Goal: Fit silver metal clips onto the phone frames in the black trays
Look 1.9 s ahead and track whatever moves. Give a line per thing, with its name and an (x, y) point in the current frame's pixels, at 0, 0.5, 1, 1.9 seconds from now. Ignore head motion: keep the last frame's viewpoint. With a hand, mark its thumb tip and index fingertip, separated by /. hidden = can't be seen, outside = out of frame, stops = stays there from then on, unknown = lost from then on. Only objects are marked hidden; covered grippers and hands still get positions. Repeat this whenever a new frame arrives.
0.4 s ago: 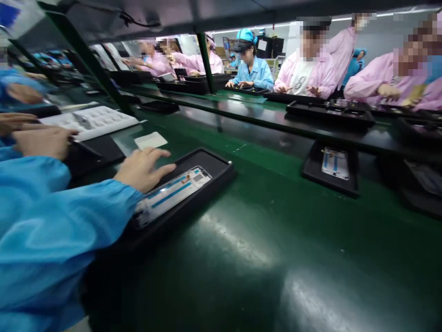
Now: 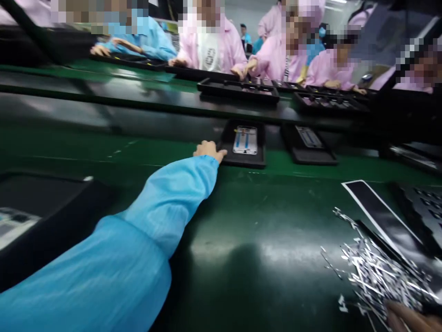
black tray with phone frame: (243, 144) (216, 152) outside outside
left hand: (227, 147)/(217, 147) (176, 139)/(171, 134) unknown

